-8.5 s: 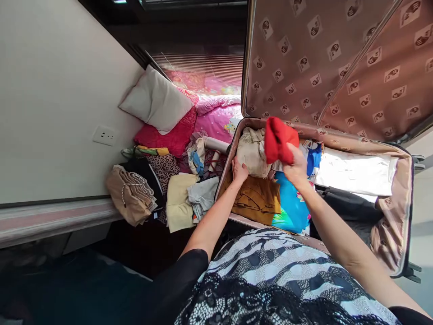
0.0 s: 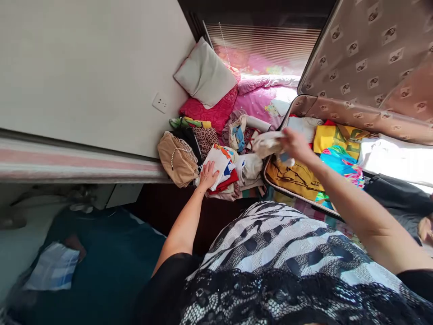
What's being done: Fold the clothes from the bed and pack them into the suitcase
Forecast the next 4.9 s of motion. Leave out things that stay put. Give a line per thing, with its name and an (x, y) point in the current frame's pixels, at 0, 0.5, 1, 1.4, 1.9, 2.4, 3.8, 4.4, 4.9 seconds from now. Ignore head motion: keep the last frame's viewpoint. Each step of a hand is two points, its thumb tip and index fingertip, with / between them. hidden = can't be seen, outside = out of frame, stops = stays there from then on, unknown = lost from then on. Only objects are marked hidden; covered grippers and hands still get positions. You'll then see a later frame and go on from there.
cream garment with blue trim: (271, 144) (279, 157) (290, 175) (257, 185) (290, 159) (306, 130) (301, 131) stops
folded white and red-striped clothes: (396, 160) (396, 160) (396, 160) (396, 160) (396, 160) (396, 160) (424, 157) (380, 147) (245, 189)
left hand: (217, 172)/(213, 162) (223, 164)/(225, 161) (284, 197)/(277, 169) (257, 185)/(249, 177) (290, 161)/(283, 158) (297, 132)/(301, 121) (383, 149)/(388, 158) unknown

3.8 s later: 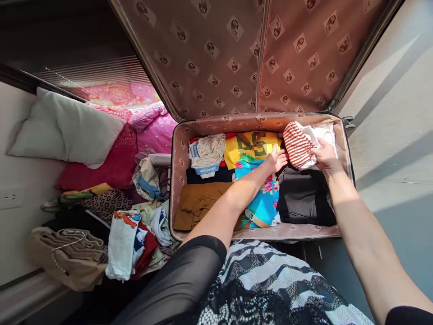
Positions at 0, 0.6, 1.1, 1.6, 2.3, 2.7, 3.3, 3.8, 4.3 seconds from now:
folded white and red-striped clothes: (308, 144) (242, 179) (141, 281) (131, 302) (158, 237) (168, 228) (156, 235) stops
yellow number 54 shirt: (250, 147) (250, 147) (250, 147) (250, 147) (250, 147) (252, 147) (246, 147) (243, 146) (240, 152)
right hand: (305, 150)/(307, 139) (245, 217)/(227, 201) (164, 320)/outside (168, 317)/outside (188, 273)/(174, 268) (234, 171)/(240, 174) unknown

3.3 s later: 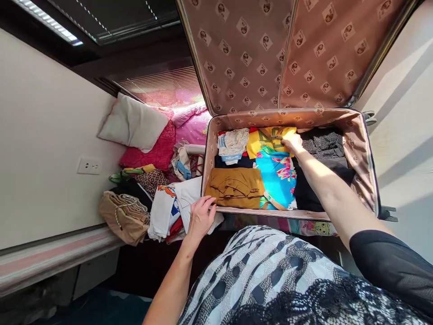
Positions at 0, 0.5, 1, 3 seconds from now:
yellow number 54 shirt: (266, 142) (264, 142) (261, 146) (190, 210)
left hand: (212, 206)/(216, 200) (229, 196)/(232, 191) (228, 200)/(232, 196) (182, 224)/(175, 213)

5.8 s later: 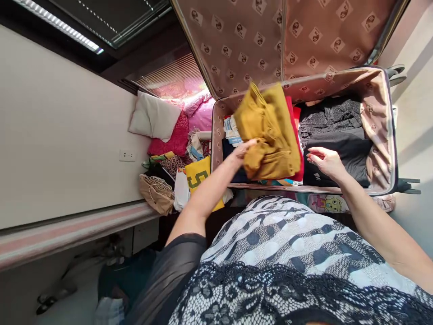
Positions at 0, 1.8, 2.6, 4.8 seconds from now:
mustard-topped bundle of folded clothes: hidden hidden (298, 139) (320, 133)
turquoise floral garment: (288, 181) hidden (281, 151) (293, 143)

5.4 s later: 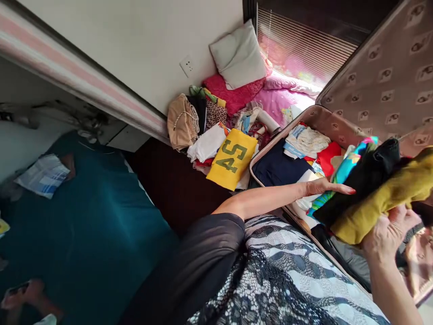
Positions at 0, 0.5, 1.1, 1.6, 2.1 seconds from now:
mustard-topped bundle of folded clothes: (382, 194) (199, 109) (195, 136) (193, 132) (199, 132)
turquoise floral garment: (344, 172) (177, 142) (209, 160) hidden hidden
right hand: (375, 206)/(376, 187) (206, 134)/(197, 110) (190, 143)/(190, 139) (185, 141)/(187, 134) (182, 145)/(189, 134)

